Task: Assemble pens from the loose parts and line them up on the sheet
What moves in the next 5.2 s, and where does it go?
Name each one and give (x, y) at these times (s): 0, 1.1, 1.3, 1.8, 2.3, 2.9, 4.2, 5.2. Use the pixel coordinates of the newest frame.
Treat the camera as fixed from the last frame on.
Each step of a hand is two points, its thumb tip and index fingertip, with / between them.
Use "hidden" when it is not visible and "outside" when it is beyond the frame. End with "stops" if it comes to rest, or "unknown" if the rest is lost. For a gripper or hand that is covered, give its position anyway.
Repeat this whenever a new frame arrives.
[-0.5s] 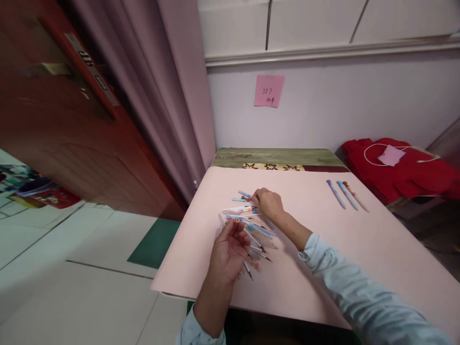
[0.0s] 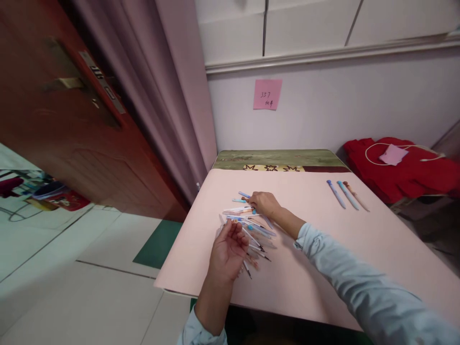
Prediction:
peach pen upper section: (234, 221) (259, 201) (262, 200) (263, 203) (265, 209) (262, 209) (243, 211) (239, 220)
left hand: (232, 221)/(233, 223) (258, 201)/(261, 203) (261, 197)/(264, 198) (262, 202)/(267, 206) (263, 207)/(266, 209) (263, 209)/(266, 212) (242, 211)/(242, 211) (237, 221)/(236, 220)
right hand: (254, 203)/(253, 205) (269, 194)/(268, 193) (273, 198)/(268, 200) (279, 196)/(276, 201) (279, 205)/(273, 210) (273, 207)/(275, 215) (305, 207)/(301, 209) (275, 204)/(276, 204)

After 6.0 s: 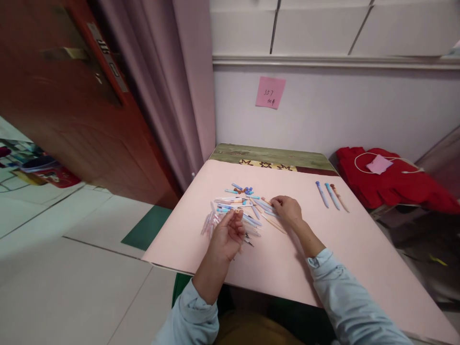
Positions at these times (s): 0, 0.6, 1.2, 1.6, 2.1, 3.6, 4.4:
peach pen barrel with refill: (274, 224) (274, 222) (277, 199) (281, 207) (281, 207) (277, 211) (271, 212)
peach pen upper section: (236, 212) (237, 208) (246, 203) stops
left hand: (235, 211)/(236, 212) (235, 208)/(237, 207) (244, 204)/(245, 203) (247, 202)/(246, 203) (252, 202)/(250, 204) (256, 203)/(254, 208) (252, 200)/(250, 205)
right hand: (274, 201)/(272, 204) (279, 226)/(278, 226) (276, 201)/(275, 199) (276, 208)/(275, 207) (276, 209)/(275, 208) (269, 212)/(271, 212) (263, 216)/(265, 213)

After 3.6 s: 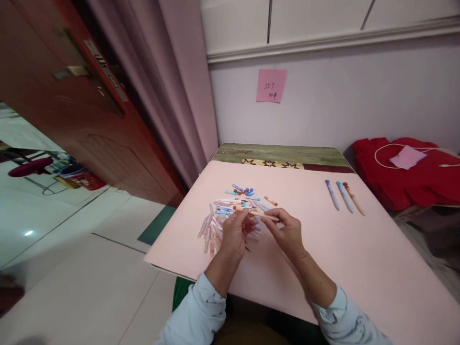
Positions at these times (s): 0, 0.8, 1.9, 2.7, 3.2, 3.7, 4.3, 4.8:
peach pen barrel with refill: (269, 218) (263, 219) (261, 221) (258, 223) (256, 223) (255, 222) (268, 210) (266, 209)
peach pen upper section: (244, 210) (241, 208) (242, 209) (241, 211) (243, 210) (243, 210) (262, 193) (258, 195)
left hand: (249, 208)/(248, 212) (245, 204)/(244, 209) (246, 206)/(247, 209) (249, 211)/(251, 215) (251, 212)/(250, 218) (253, 214)/(253, 220) (229, 189)/(231, 189) (235, 192)/(238, 192)
right hand: (264, 218)/(266, 217) (258, 221)/(262, 218) (258, 221)/(259, 224) (262, 215)/(257, 236) (250, 228)/(252, 226) (254, 225)/(250, 233) (267, 211)/(264, 212) (265, 212)/(263, 210)

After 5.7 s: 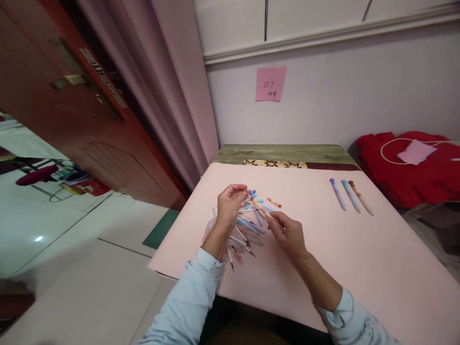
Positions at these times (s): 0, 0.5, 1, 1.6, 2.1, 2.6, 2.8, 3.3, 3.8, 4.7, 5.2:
peach pen barrel with refill: (264, 214) (265, 216) (262, 217) (264, 216) (301, 194) (369, 191) (365, 194) (361, 197) (366, 198) (368, 203) (368, 203)
peach pen upper section: (254, 202) (255, 203) (254, 204) (257, 204) (298, 179) (362, 180) (361, 184) (356, 187) (359, 187) stops
brown bear pen topper: (248, 194) (249, 194) (250, 197) (254, 197) (297, 170) (360, 173) (360, 178) (353, 180) (356, 181) stops
left hand: (249, 192)/(245, 188) (250, 193)/(248, 190) (252, 195)/(252, 192) (256, 196)/(254, 189) (199, 215)/(190, 208) (190, 224)/(187, 222) stops
right hand: (269, 220)/(266, 217) (267, 220)/(266, 216) (264, 221)/(266, 223) (265, 220)/(266, 218) (306, 202)/(305, 202) (372, 198)/(374, 200) (373, 199)/(373, 200) (369, 197)/(369, 199) (371, 187)/(365, 189) (299, 208)/(297, 205) (294, 204)/(291, 204)

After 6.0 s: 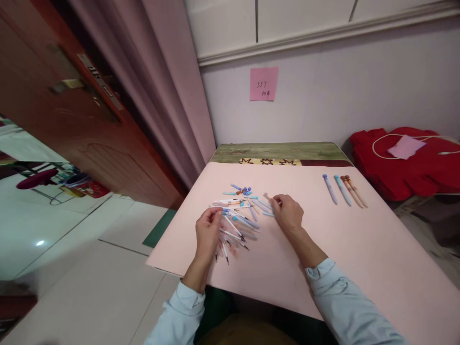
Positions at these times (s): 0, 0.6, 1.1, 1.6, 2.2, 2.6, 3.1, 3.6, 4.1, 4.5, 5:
peach pen upper section: (270, 198) (250, 214) (222, 208) (211, 213) (191, 215) stops
left hand: (223, 211)/(223, 209) (249, 212)/(249, 213) (218, 203)/(221, 207) (207, 208)/(210, 210) (190, 215)/(193, 212) (192, 214)/(195, 212) stops
right hand: (274, 199)/(274, 201) (254, 217)/(252, 219) (273, 203)/(270, 204) (270, 207)/(269, 208) (250, 209)/(248, 206) (260, 213)/(258, 213) (259, 210)/(257, 210) (254, 208)/(251, 209) (249, 206)/(250, 208) (254, 213)/(254, 215) (254, 211)/(254, 213)

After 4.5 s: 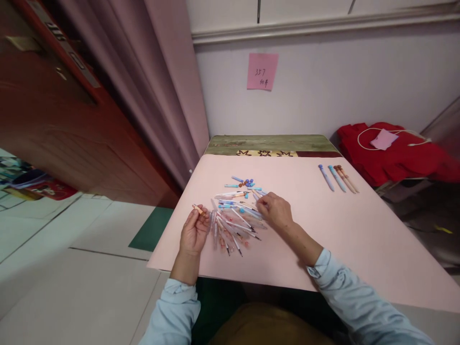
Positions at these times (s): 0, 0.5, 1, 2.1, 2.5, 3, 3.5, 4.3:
peach pen upper section: (198, 209) (198, 209) (198, 209) (198, 209) (220, 202) (261, 191) (263, 196) (265, 199)
left hand: (198, 210)/(201, 207) (198, 211)/(201, 207) (199, 211)/(201, 207) (199, 211)/(201, 207) (221, 202)/(222, 201) (260, 189)/(259, 191) (269, 199)/(267, 195) (264, 202)/(261, 201)
right hand: (260, 204)/(259, 206) (260, 202)/(259, 204) (248, 198)/(245, 195) (255, 194)/(253, 195) (276, 193)/(274, 193) (276, 193)/(274, 192) (280, 191)/(277, 189) (275, 196)/(272, 195)

